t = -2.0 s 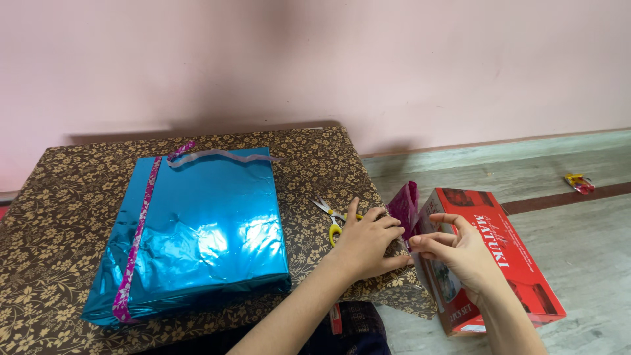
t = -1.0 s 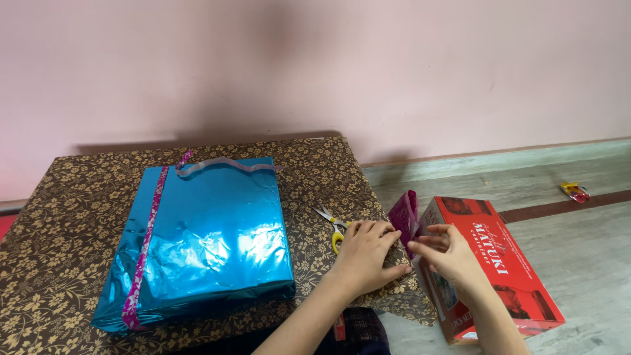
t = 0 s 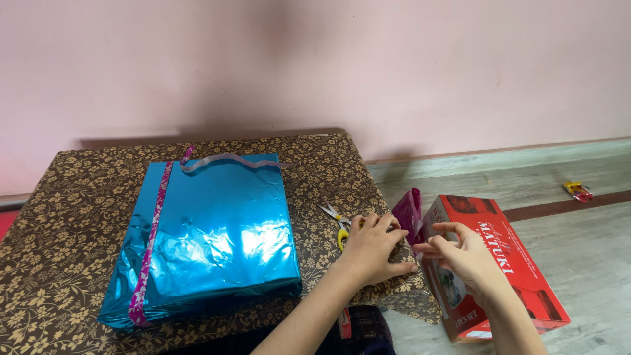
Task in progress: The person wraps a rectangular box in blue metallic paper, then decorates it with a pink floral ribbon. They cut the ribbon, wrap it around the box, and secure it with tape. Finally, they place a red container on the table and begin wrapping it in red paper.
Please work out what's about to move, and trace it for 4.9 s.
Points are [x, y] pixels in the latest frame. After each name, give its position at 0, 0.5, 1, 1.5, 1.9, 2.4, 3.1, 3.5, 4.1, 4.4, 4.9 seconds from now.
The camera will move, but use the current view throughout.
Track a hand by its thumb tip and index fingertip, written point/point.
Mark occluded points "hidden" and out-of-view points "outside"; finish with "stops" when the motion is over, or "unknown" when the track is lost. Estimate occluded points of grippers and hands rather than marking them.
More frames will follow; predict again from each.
small piece of clear tape: hidden hidden hidden [414, 242] [412, 240] [422, 221] [417, 230] [416, 230] [415, 234] [410, 212] [402, 235]
left hand: [414, 273]/[403, 236] [414, 273]/[408, 255] [416, 274]/[409, 256] [415, 275]/[412, 251] [413, 273]/[411, 252] [411, 272]/[410, 254] [415, 226]/[413, 222] [414, 226]/[411, 226] [410, 232]/[414, 233] [397, 208]/[402, 209] [411, 247]/[403, 231]
right hand: [436, 238]/[435, 226] [427, 248]/[438, 233] [431, 231]/[439, 218] [419, 243]/[431, 221] [416, 240]/[430, 219] [428, 220]/[436, 204] [422, 234]/[431, 204] [423, 232]/[434, 210] [424, 237]/[437, 216] [429, 249]/[450, 225] [426, 256]/[439, 240]

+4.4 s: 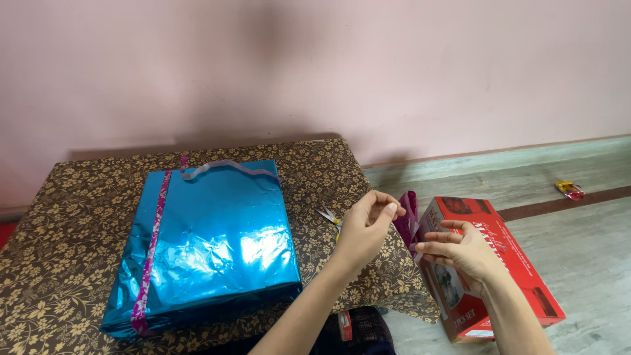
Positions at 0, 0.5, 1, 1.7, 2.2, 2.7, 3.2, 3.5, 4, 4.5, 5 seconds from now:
pink floral ribbon strip: [230, 163] [230, 163] [230, 163] [239, 183] [225, 184] [227, 189] [230, 191] [229, 190] [227, 188] [223, 191] [230, 192]
small piece of clear tape: [403, 210] [396, 233] [297, 150] hidden hidden hidden hidden hidden hidden hidden hidden
left hand: [391, 206]/[396, 207] [405, 244]/[398, 229] [305, 187]/[296, 148] [198, 182]/[213, 141] [151, 196]/[172, 162] [152, 201]/[131, 179] [160, 199]/[129, 184] [161, 203]/[132, 186] [163, 208]/[131, 187] [162, 211]/[127, 187] [164, 210]/[135, 195]
right hand: [423, 246]/[444, 223] [421, 253]/[434, 239] [419, 216]/[435, 199] [297, 188]/[299, 159] [301, 186]/[306, 159] [307, 187]/[324, 170] [308, 190]/[320, 183] [306, 191]/[318, 183] [310, 185]/[310, 182] [297, 186]/[315, 179] [305, 189]/[310, 186]

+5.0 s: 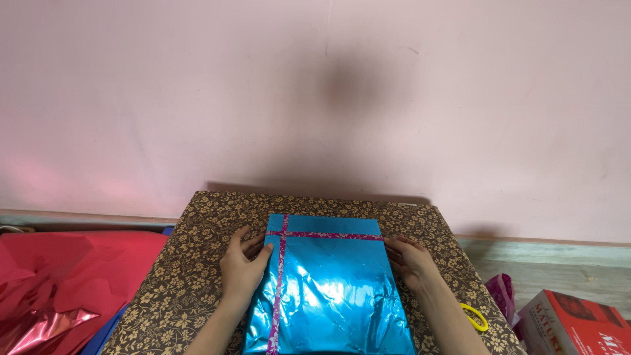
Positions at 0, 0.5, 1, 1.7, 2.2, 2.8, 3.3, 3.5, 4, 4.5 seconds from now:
box wrapped in blue metallic paper: [326, 289] [336, 283] [308, 277] [282, 267] [286, 262] [286, 260] [285, 259] [285, 259] [290, 258] [291, 266]
pink floral ribbon strip: [325, 236] [331, 225] [303, 214] [219, 250] [221, 252] [220, 248] [221, 248] [219, 247] [223, 245] [230, 243]
left hand: [270, 244]/[247, 226] [268, 250]/[250, 238] [257, 225]/[219, 200] [311, 181]/[297, 150] [314, 186]/[299, 151] [312, 184]/[298, 149] [312, 184]/[298, 149] [312, 185]/[298, 147] [308, 180]/[295, 145] [323, 191]/[297, 153]
right hand: [390, 241]/[393, 237] [397, 216]/[407, 208] [357, 190]/[379, 180] [318, 189]/[342, 177] [345, 179]/[337, 186] [329, 185]/[327, 192] [321, 191]/[325, 197] [320, 191]/[324, 194] [323, 191]/[324, 200] [326, 210]/[338, 208]

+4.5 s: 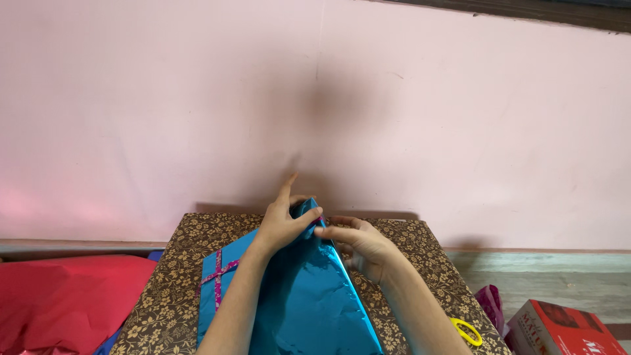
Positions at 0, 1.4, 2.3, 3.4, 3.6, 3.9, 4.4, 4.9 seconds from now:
box wrapped in blue metallic paper: [293, 288] [352, 286] [351, 306] [351, 306] [351, 306] [351, 306] [351, 306] [348, 300]
pink floral ribbon strip: [230, 267] [318, 282] [312, 291] [309, 278] [308, 279] [309, 282] [310, 280] [306, 275]
left hand: [320, 210]/[293, 171] [291, 284]/[252, 249] [306, 329]/[311, 318] [304, 340]/[311, 348] [304, 341]/[307, 351] [305, 341]/outside [308, 345]/[268, 287] [303, 338]/[264, 285]
right hand: [324, 229]/[335, 226] [322, 226]/[312, 210] [313, 327]/[311, 314] [357, 295]/[350, 283] [329, 322]/[329, 298] [308, 346]/[328, 294] [324, 345]/[356, 286] [398, 306]/[441, 281]

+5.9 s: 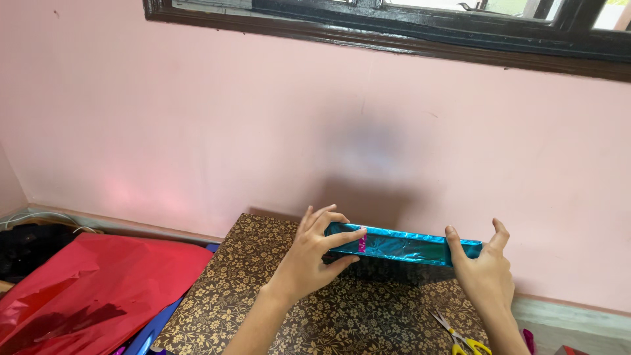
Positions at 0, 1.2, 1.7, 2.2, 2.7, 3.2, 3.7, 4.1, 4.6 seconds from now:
box wrapped in blue metallic paper: [404, 247] [397, 242] [397, 242] [396, 242] [395, 241] [397, 237] stops
pink floral ribbon strip: [362, 242] [377, 244] [378, 247] [376, 246] [375, 244] [375, 236] [373, 237] [372, 234] [371, 226]
small piece of clear tape: hidden [388, 255] [383, 259] [381, 261] [379, 260] [377, 252] [374, 251] [373, 247] [372, 240]
left hand: [358, 260]/[367, 232] [371, 262]/[376, 236] [371, 268]/[377, 238] [371, 267]/[376, 237] [368, 264]/[374, 235] [377, 245]/[371, 231] [367, 233]/[371, 226] [366, 229]/[370, 220] [364, 217]/[366, 210]
right hand: [448, 231]/[502, 222] [380, 293]/[390, 263] [369, 295]/[385, 262] [363, 298]/[382, 269] [363, 296]/[380, 266] [366, 288]/[377, 260] [369, 272]/[393, 254] [376, 258]/[376, 248] [374, 262]/[370, 245]

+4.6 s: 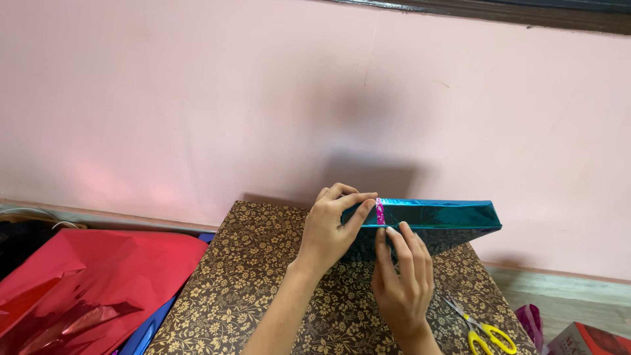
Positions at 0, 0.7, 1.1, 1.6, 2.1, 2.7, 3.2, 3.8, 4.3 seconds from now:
box wrapped in blue metallic paper: [418, 225] [403, 257] [351, 267] [340, 270] [343, 270] [421, 289] [435, 306] [432, 336] outside
pink floral ribbon strip: [380, 212] [357, 247] [322, 231] [315, 227] [326, 226] [414, 230] [434, 249] [431, 272] outside
left hand: [373, 203]/[374, 195] [341, 239]/[311, 227] [291, 245]/[269, 242] [293, 271]/[260, 261] [293, 283]/[274, 272] [344, 310]/[331, 264] [344, 339]/[335, 281] outside/[321, 312] outside
right hand: [383, 251]/[378, 233] [505, 268]/[466, 256] [418, 306]/[421, 294] [423, 273]/[423, 268] [419, 271]/[416, 271] [532, 336]/[506, 316] outside/[527, 344] outside outside

